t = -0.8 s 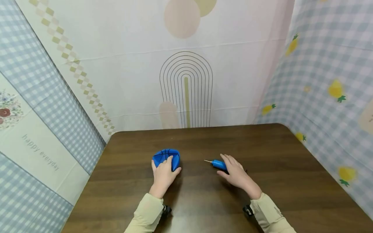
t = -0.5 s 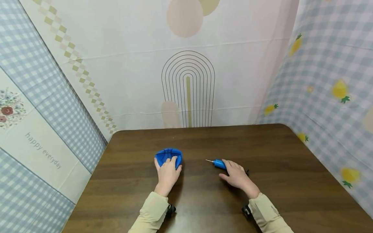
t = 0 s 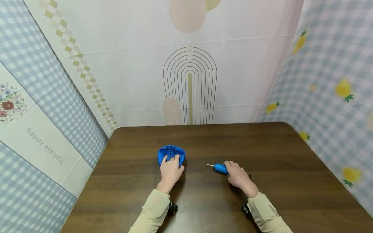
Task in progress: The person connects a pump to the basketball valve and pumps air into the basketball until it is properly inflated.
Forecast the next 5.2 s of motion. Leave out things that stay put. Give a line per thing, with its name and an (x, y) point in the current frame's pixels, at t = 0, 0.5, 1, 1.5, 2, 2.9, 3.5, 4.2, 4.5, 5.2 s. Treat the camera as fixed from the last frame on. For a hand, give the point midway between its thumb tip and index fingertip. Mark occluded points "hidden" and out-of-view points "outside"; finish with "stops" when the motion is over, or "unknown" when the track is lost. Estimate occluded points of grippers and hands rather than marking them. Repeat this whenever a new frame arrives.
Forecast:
blue hand pump with black handle: (228, 170) (220, 168) (209, 164) (209, 162) (206, 157) (199, 154) (200, 153) (197, 153) (195, 153) (193, 154)
right hand: (227, 170) (217, 167) (206, 163) (206, 161) (201, 157) (195, 156) (196, 156) (191, 156) stops

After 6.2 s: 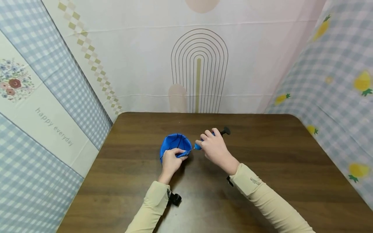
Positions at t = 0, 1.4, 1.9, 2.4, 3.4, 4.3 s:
blue hand pump with black handle: (207, 140) (198, 142) (199, 140) (198, 141) (198, 147) (204, 146)
right hand: (201, 144) (193, 144) (193, 144) (191, 145) (192, 150) (201, 146)

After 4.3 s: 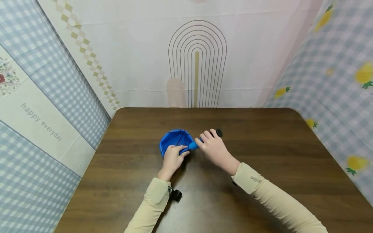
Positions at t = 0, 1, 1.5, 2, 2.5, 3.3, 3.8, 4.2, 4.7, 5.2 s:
deflated blue basketball: (176, 142) (180, 156) (178, 158) (181, 163) (178, 163) (164, 165) (167, 166) stops
blue hand pump with black handle: (202, 141) (209, 155) (208, 156) (210, 162) (208, 160) (196, 157) (196, 158) (197, 156) (200, 156) (202, 161)
left hand: (190, 149) (211, 155) (210, 158) (220, 162) (220, 162) (208, 157) (208, 158) (210, 154) (211, 155) (215, 159)
right hand: (199, 141) (207, 157) (220, 154) (229, 157) (235, 153) (224, 151) (221, 153) (224, 148) (218, 151) (228, 156)

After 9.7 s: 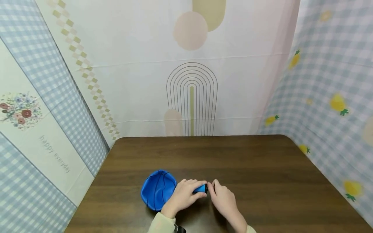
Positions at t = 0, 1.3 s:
blue hand pump with black handle: (195, 189) (191, 182)
right hand: (211, 188) (218, 183)

